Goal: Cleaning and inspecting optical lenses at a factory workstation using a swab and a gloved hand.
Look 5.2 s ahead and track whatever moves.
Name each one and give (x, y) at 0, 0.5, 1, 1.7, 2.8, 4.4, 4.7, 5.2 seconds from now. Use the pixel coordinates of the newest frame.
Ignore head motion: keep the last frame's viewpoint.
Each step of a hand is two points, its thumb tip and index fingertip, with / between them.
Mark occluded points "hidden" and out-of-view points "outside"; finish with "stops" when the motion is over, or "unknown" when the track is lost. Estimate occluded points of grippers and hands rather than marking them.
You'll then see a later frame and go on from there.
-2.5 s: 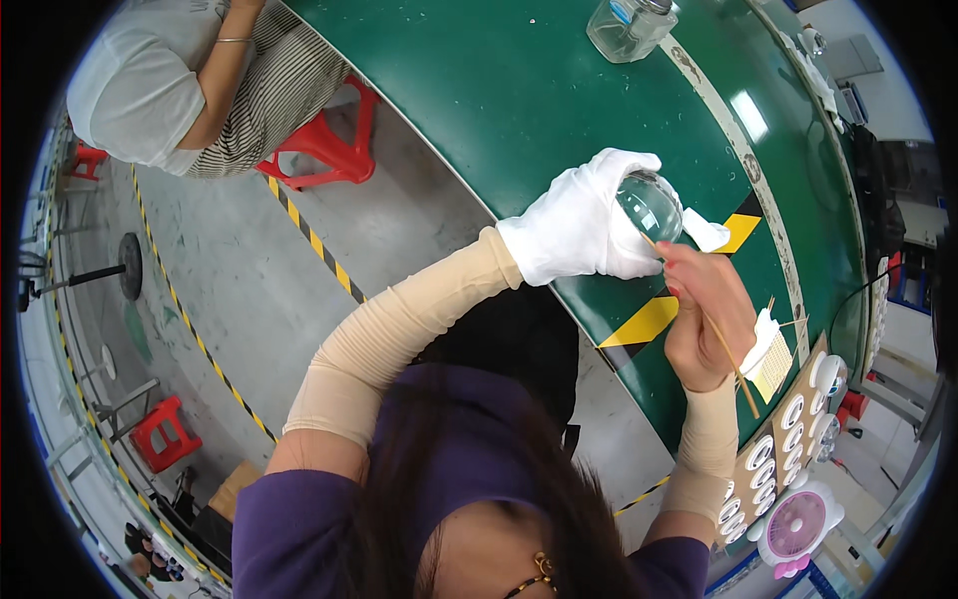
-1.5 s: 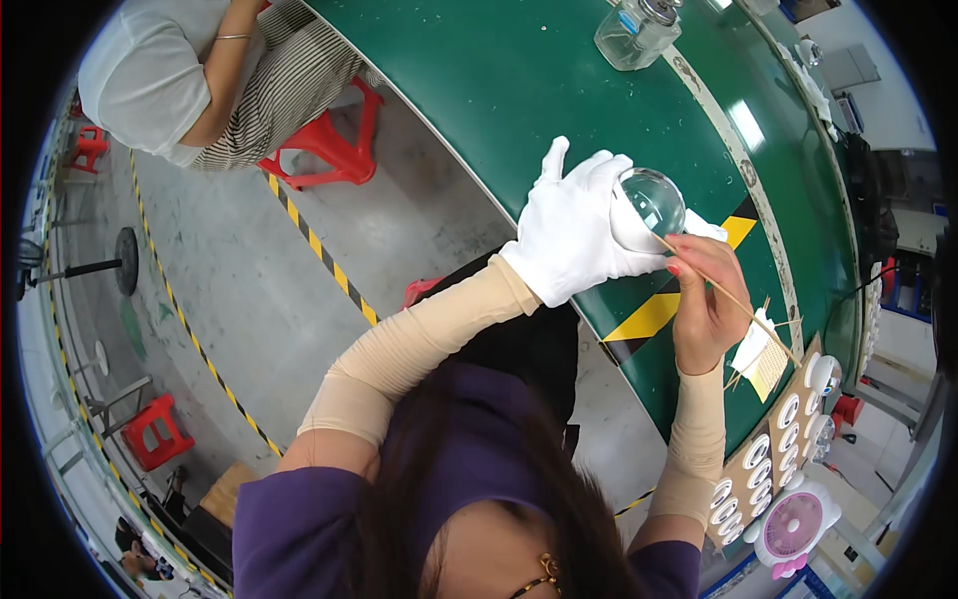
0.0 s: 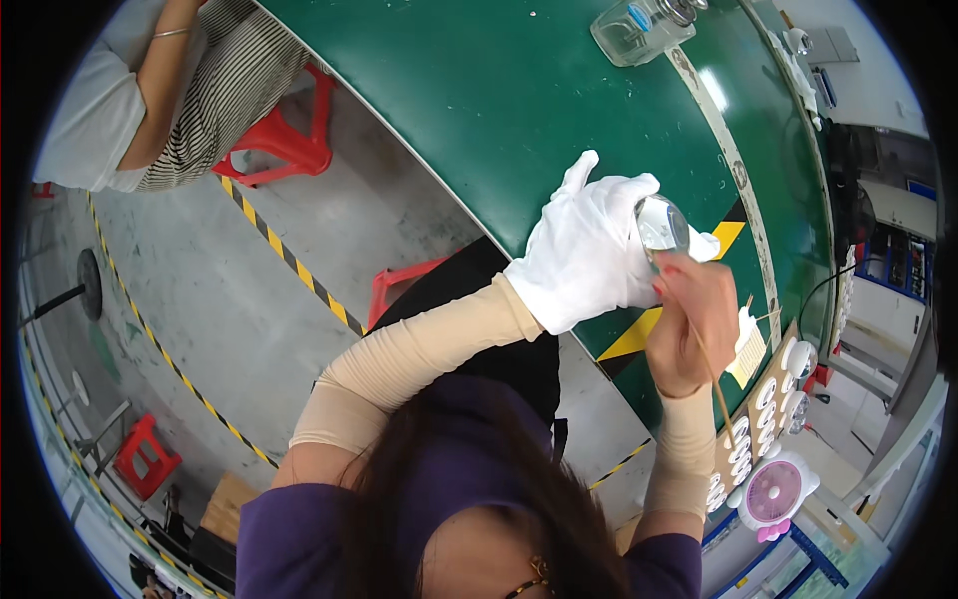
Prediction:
thin wooden swab stick: (698, 344) (697, 329) (695, 345) (701, 347) (695, 347) (726, 161) (731, 173) (763, 208)
left hand: (653, 279)/(652, 184) (652, 278)/(654, 183) (651, 283)/(650, 180) (648, 283)/(650, 180) (651, 281)/(647, 179) (632, 275)/(651, 166) (648, 294)/(617, 177) (657, 268)/(596, 143)
right hand: (661, 276)/(663, 268) (658, 261)/(659, 252) (663, 292)/(667, 287) (658, 287)/(666, 284) (656, 274)/(661, 274) (686, 156)/(674, 154) (690, 160)/(677, 154) (728, 193)/(719, 183)

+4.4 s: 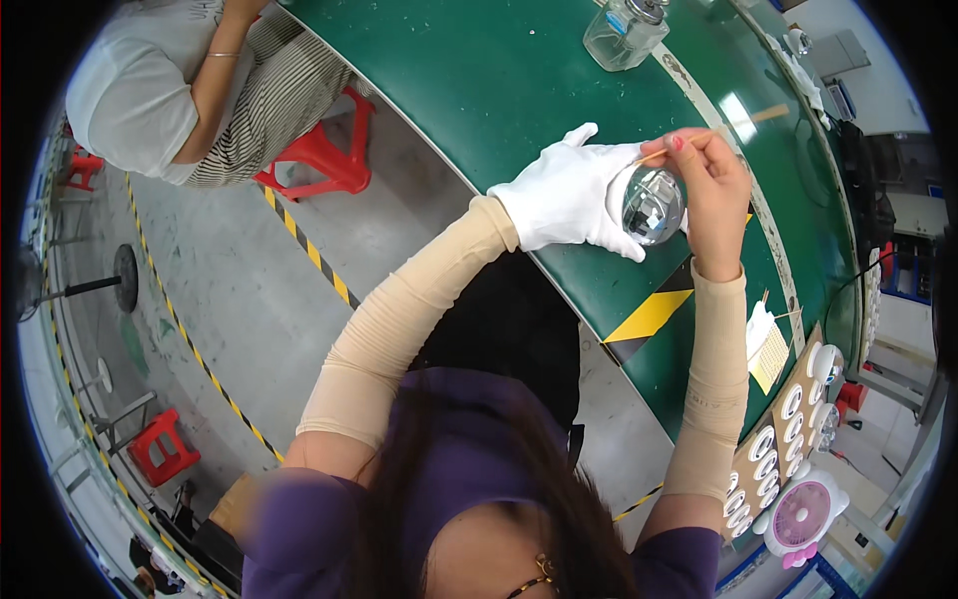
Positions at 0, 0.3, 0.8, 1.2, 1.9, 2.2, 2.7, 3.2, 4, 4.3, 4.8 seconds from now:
thin wooden swab stick: (707, 136) (717, 151) (752, 181) (747, 177) (746, 215) (713, 227) (742, 201) (736, 206) (716, 243) (715, 278) (708, 287)
left hand: (633, 257)/(643, 155) (650, 275)/(609, 164) (656, 247)/(590, 136) (653, 263)/(631, 159) (658, 269)/(651, 164) (675, 258)/(646, 174) (676, 257)/(642, 170) (674, 261)/(638, 168) (664, 262)/(651, 159) (647, 264)/(647, 156) (657, 248)/(649, 166)
right hand: (667, 136)/(659, 138) (676, 143)/(665, 140) (715, 169)/(708, 162) (700, 171)/(693, 171) (705, 198)/(704, 191) (685, 201)/(673, 190) (698, 190)/(689, 183) (692, 193)/(684, 179) (682, 222)/(691, 205) (681, 236)/(686, 225) (679, 239)/(684, 216)

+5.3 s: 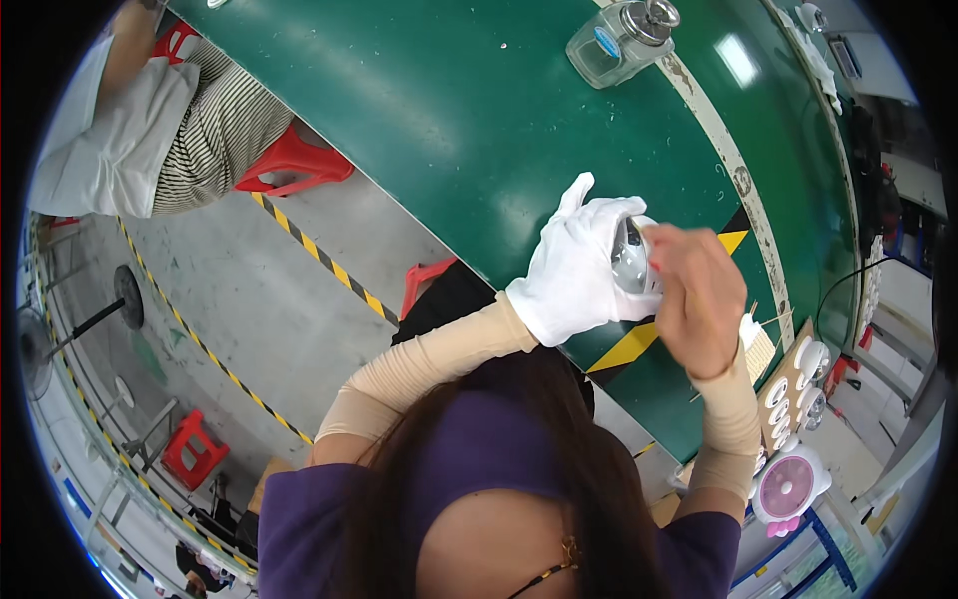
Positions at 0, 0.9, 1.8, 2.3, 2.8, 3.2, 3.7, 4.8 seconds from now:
thin wooden swab stick: (683, 307) (693, 301) (688, 301) (678, 343) (650, 374) (645, 355) (649, 365) (650, 368)
left hand: (657, 297)/(634, 209) (656, 297)/(637, 212) (639, 295)/(618, 204) (632, 307)/(635, 215) (634, 285)/(636, 202) (634, 304)/(641, 210) stops
right hand: (671, 254)/(659, 253) (673, 259)/(662, 254) (668, 264)/(655, 246) (664, 288)/(658, 266) (651, 319)/(652, 305) (649, 306)/(647, 291) (644, 316)/(651, 296) (659, 315)/(652, 297)

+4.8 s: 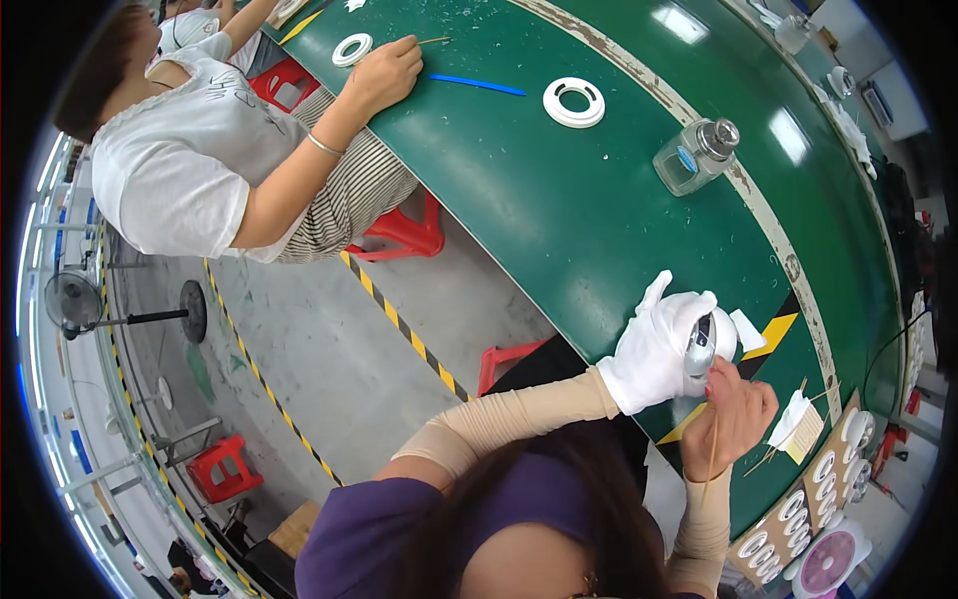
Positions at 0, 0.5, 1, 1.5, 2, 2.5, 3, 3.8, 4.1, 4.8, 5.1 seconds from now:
thin wooden swab stick: (714, 431) (726, 409) (724, 393) (724, 379) (725, 372) (726, 374) (726, 377) (735, 406) (730, 409) (719, 419) (708, 436)
left hand: (704, 382)/(713, 298) (702, 362)/(709, 295) (706, 349)/(708, 295) (708, 352)/(707, 294) (707, 350)/(706, 295) (709, 352)/(707, 295) (708, 353)/(706, 296) (707, 369)/(716, 301) (704, 366)/(708, 285) (708, 369)/(713, 298) (711, 372)/(710, 297)
right hand: (722, 387)/(718, 370) (721, 356)/(716, 344) (712, 347)/(713, 335) (717, 345)/(713, 336) (712, 342)/(712, 328) (713, 344)/(712, 329) (715, 346)/(712, 334) (720, 364)/(716, 352) (718, 373)/(721, 364) (720, 385)/(718, 377) (715, 394)/(715, 386)

